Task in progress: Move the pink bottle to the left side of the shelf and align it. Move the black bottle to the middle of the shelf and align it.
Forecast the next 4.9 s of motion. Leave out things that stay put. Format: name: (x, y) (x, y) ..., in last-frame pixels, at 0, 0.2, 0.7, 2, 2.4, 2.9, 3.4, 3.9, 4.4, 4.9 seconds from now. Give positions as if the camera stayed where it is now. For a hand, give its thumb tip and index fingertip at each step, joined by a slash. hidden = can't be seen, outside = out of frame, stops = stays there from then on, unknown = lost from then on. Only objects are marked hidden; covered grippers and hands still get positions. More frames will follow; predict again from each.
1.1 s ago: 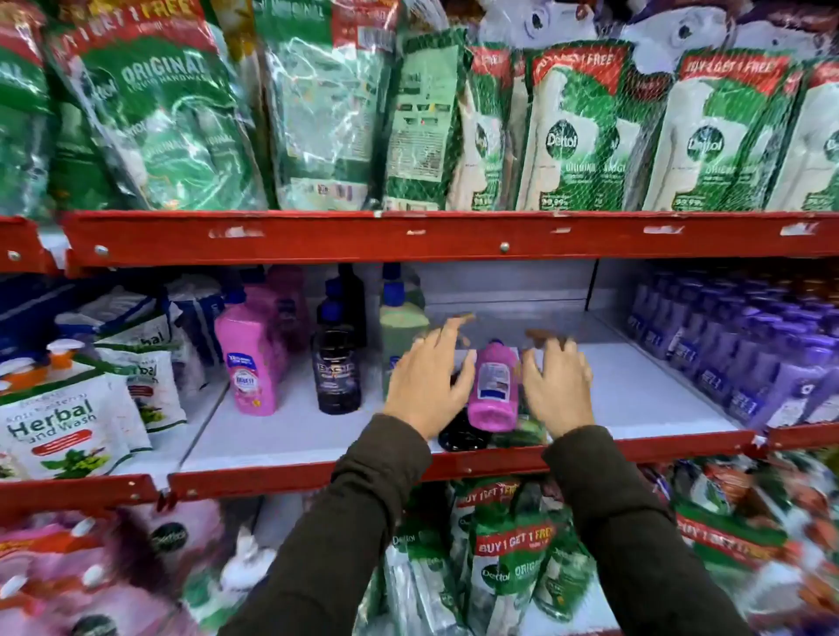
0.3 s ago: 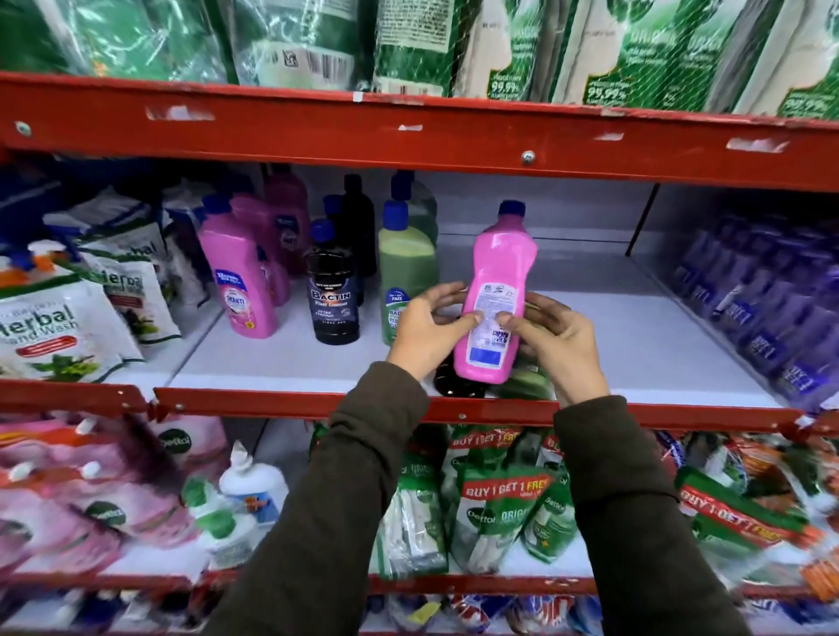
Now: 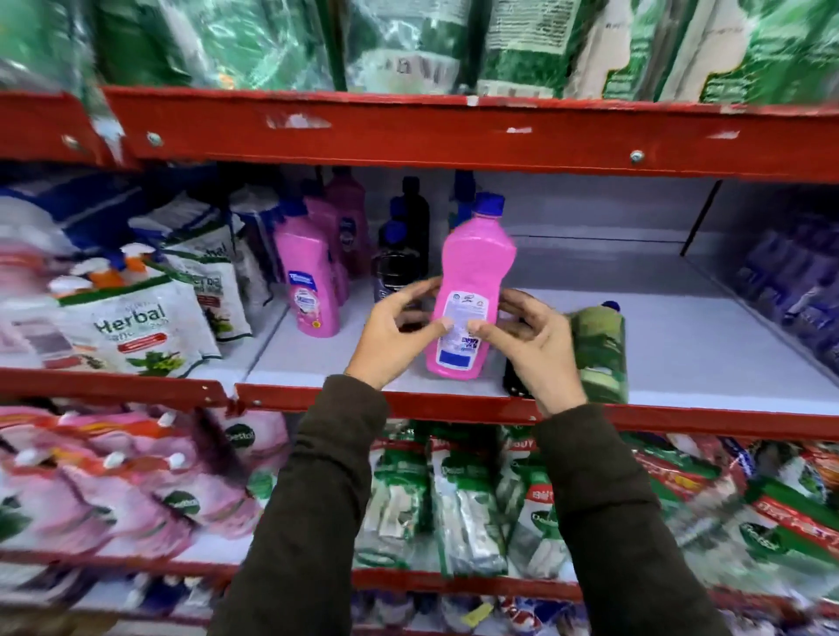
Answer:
pink bottle with blue cap: (469, 290) (368, 293) (289, 301) stops
black bottle with blue cap: (515, 378) (515, 378) (515, 378) (515, 378) (530, 351) (525, 321) (388, 317) stops
left hand: (451, 320)/(441, 279) (355, 326)/(347, 285) (265, 326)/(270, 301) (451, 335)/(456, 316) (537, 345)/(517, 356) (506, 351)/(501, 320) (365, 345)/(363, 316) (375, 350)/(362, 304) (369, 353)/(347, 321) (561, 353)/(545, 328)
right hand: (475, 329)/(490, 297) (377, 330)/(396, 298) (301, 334)/(324, 305) (543, 345)/(547, 334) (543, 351)/(550, 348) (527, 354)/(548, 321) (390, 349)/(410, 315) (378, 363)/(398, 323) (415, 348)/(425, 313) (613, 359)/(628, 367)

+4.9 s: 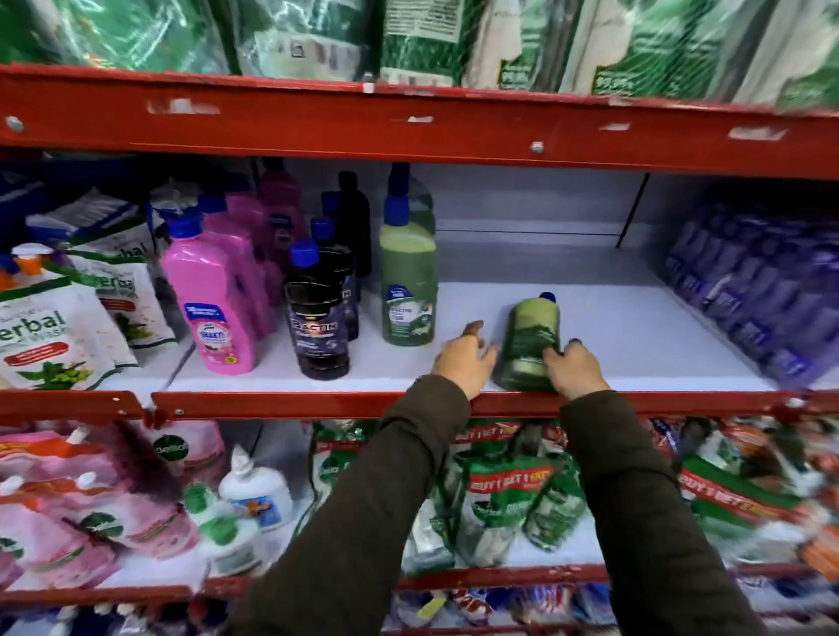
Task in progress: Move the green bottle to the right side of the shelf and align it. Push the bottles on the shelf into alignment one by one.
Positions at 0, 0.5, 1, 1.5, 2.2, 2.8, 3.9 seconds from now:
black bottle with blue cap: (316, 315) (316, 315) (316, 315) (316, 315) (316, 315) (313, 315) (295, 328)
green bottle with blue cap: (530, 344) (495, 307) (420, 307) (419, 308) (419, 317) stops
left hand: (497, 345)/(484, 322) (460, 356)/(458, 305) (384, 343)/(390, 327) (391, 351)/(387, 319) (354, 340)/(385, 322) (253, 307)/(283, 288) (133, 304)/(177, 292)
right hand: (548, 349)/(564, 357) (489, 357)/(506, 316) (434, 355)/(443, 315) (422, 361)/(425, 325) (476, 343)/(458, 320) (338, 322)/(348, 299) (224, 309)/(243, 296)

